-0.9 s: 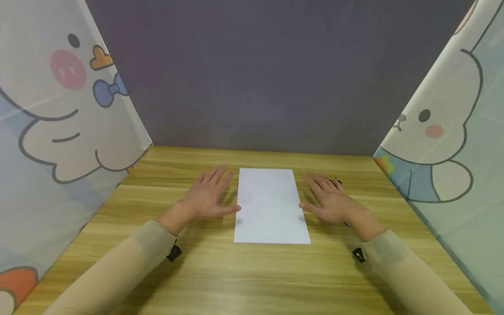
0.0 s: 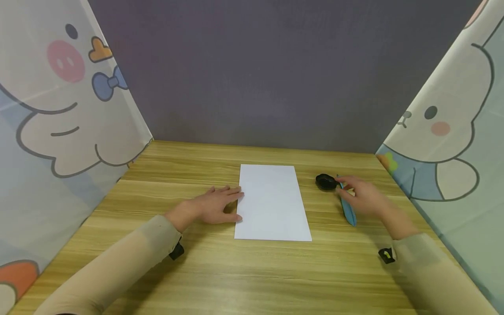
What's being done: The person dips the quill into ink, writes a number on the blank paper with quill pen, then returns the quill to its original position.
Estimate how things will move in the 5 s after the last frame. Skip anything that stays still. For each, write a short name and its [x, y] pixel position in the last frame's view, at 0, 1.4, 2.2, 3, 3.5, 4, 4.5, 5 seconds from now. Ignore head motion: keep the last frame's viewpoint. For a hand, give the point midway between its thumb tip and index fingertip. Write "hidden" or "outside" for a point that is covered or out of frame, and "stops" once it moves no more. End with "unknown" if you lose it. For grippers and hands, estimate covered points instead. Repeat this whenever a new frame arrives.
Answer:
blue feather quill pen: [346, 207] [346, 207] [349, 202] [363, 172] [361, 161] [364, 160] [358, 156] [358, 156]
right hand: [339, 186] [349, 191] [347, 193] [353, 177] [349, 173] [348, 173] [346, 172] [343, 171]

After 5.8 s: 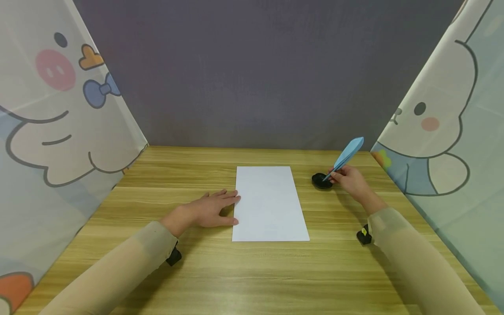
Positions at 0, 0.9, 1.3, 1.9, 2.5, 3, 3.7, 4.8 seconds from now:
blue feather quill pen: [344, 157] [345, 156] [333, 152] [309, 148] [293, 147] [290, 144] [284, 146] [286, 147]
right hand: [334, 172] [335, 171] [321, 167] [297, 163] [281, 161] [278, 158] stops

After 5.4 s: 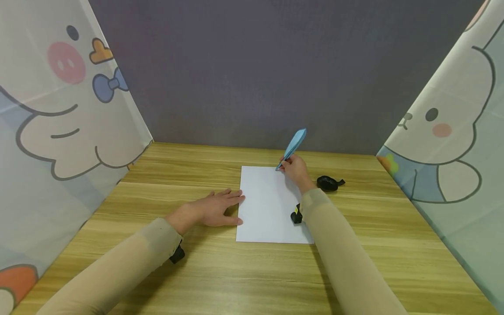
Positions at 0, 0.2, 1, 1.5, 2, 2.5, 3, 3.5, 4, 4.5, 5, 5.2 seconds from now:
blue feather quill pen: [292, 148] [291, 149] [287, 148] [282, 149] [279, 150] [275, 151] [271, 152] [267, 154] [264, 156] [261, 158] [259, 160] [258, 160]
right hand: [282, 161] [282, 161] [278, 162] [274, 163] [270, 164] [266, 166] [263, 167] [259, 169] [256, 172] [253, 175] [252, 177] [251, 178]

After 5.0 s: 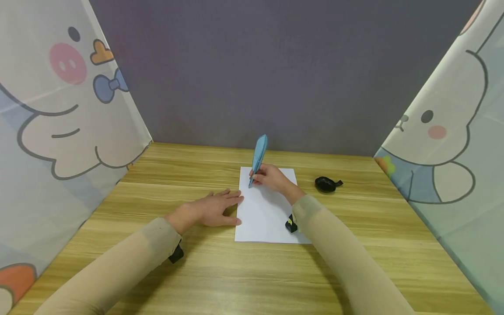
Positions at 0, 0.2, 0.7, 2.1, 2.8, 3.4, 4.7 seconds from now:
blue feather quill pen: [257, 160] [257, 161] [254, 162] [252, 171] [251, 176] [253, 181] [261, 191]
right hand: [250, 177] [249, 178] [247, 182] [246, 192] [246, 198] [248, 204] [256, 215]

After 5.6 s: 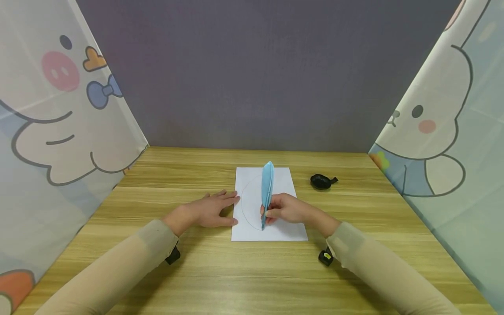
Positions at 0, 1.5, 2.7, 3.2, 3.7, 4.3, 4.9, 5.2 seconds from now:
blue feather quill pen: [267, 193] [282, 194] [294, 189] [295, 186] [298, 181] [300, 175] [299, 168] [298, 166]
right hand: [263, 218] [279, 218] [292, 212] [295, 209] [297, 202] [298, 194] [296, 187] [294, 184]

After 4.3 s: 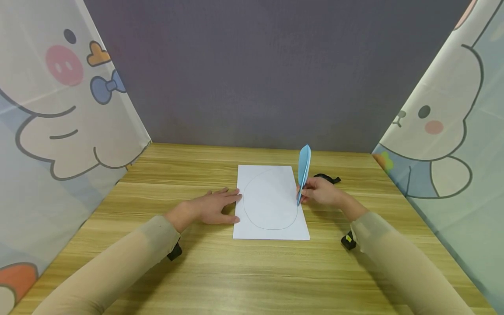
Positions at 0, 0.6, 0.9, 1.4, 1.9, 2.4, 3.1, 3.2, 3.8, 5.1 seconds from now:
blue feather quill pen: [303, 174] [302, 168] [301, 165] [298, 162] [293, 160] [288, 159] [280, 159] [279, 159] [272, 158] [262, 159]
right hand: [301, 194] [299, 186] [297, 183] [293, 180] [288, 178] [283, 176] [275, 176] [273, 176] [268, 176] [257, 178]

